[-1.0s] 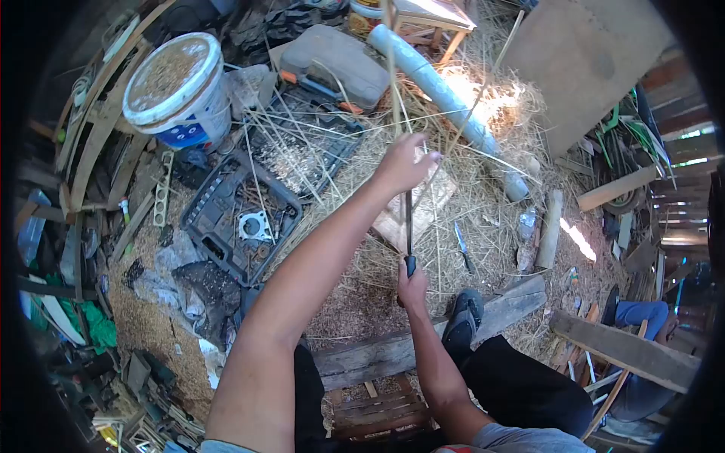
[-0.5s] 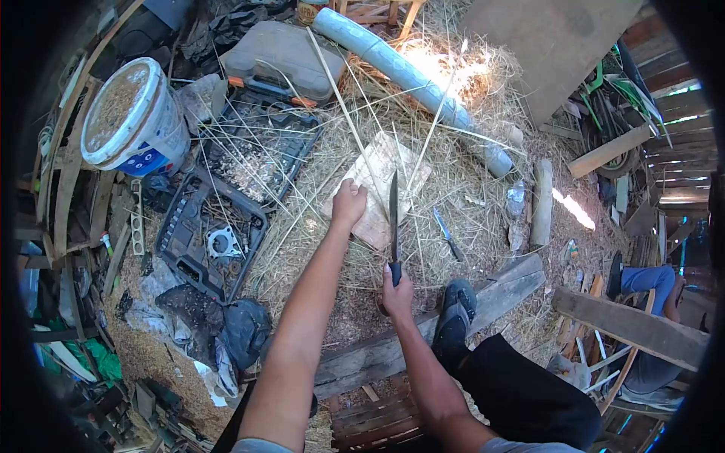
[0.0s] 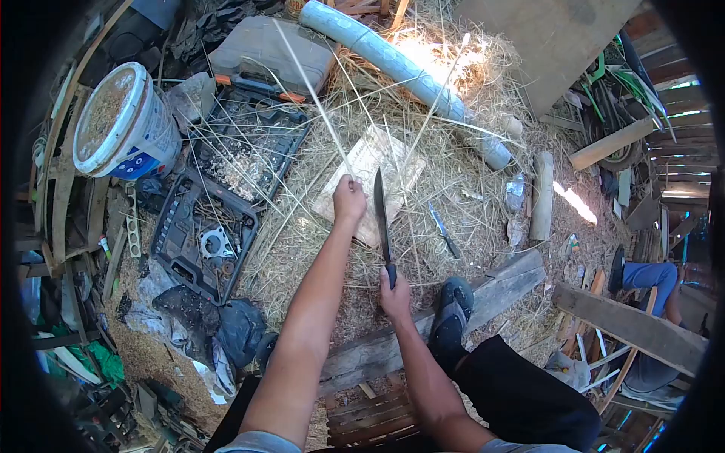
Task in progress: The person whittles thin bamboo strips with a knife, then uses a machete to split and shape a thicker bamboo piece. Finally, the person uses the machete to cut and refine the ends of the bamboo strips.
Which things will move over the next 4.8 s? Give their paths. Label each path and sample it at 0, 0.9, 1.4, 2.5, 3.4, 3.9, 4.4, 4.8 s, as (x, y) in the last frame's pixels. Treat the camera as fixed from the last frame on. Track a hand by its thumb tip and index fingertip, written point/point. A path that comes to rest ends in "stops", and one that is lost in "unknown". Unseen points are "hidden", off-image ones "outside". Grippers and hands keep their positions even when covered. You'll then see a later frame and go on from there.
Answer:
machete with black handle: (383, 230) (411, 151) (405, 155) (391, 170) (410, 162) (372, 239) (374, 245) (377, 230)
long pale bamboo strip: (314, 97) (295, 117) stops
long pale bamboo strip: (433, 109) (434, 109) (406, 134) (273, 134) (275, 229) (275, 232) (288, 247) (281, 240)
left hand: (360, 178)/(359, 182) (298, 203)/(292, 191) (332, 196)/(335, 188) (322, 182)/(321, 174) (332, 217)/(331, 218) (334, 213)/(329, 212) (327, 225)/(318, 226) (317, 224)/(312, 229)
right hand: (384, 270)/(384, 278) (390, 190)/(404, 194) (386, 205)/(396, 209) (367, 220)/(377, 219) (393, 210)/(405, 207) (372, 278)/(381, 281) (375, 285)/(383, 288) (375, 277)/(382, 279)

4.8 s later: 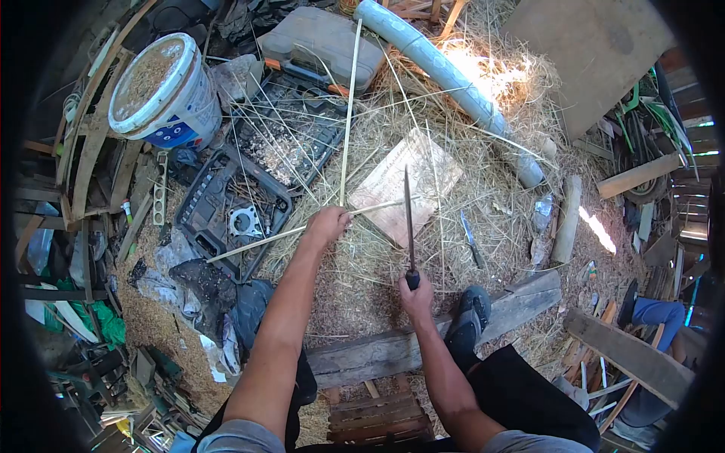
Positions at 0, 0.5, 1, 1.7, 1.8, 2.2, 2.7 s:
machete with black handle: (410, 230) (400, 238) (417, 233) (407, 230) (421, 232) (403, 239) (421, 195)
left hand: (351, 216)/(345, 220) (349, 212)/(345, 215) (348, 214)/(343, 218) (353, 217)/(347, 219) (353, 218)/(347, 220) (353, 219)/(347, 221) (356, 211)/(356, 210)
right hand: (402, 276)/(408, 279) (402, 282)/(409, 285) (407, 274)/(414, 283) (402, 277)/(408, 284) (403, 277)/(408, 281) (400, 285)/(406, 288) (413, 242)/(421, 247)

